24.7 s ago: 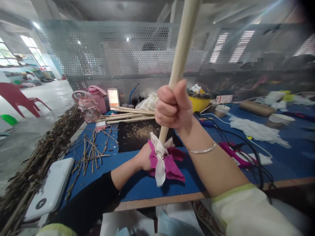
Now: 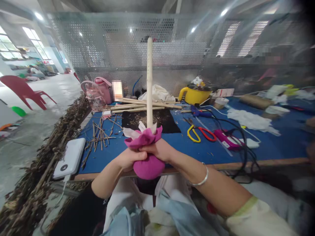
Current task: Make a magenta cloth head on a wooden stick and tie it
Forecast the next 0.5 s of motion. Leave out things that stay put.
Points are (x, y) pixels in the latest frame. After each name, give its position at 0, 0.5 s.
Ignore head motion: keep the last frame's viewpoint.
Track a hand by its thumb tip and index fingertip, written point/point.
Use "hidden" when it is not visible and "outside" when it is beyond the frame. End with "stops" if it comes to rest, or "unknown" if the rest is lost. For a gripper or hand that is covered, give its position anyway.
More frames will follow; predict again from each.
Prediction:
left hand: (145, 156)/(155, 148) (163, 169)/(168, 151)

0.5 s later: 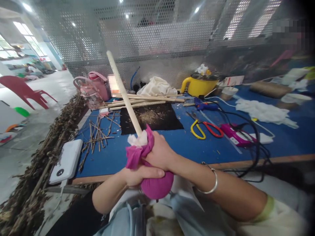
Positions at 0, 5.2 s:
right hand: (140, 152)/(138, 149) (163, 83)/(161, 83)

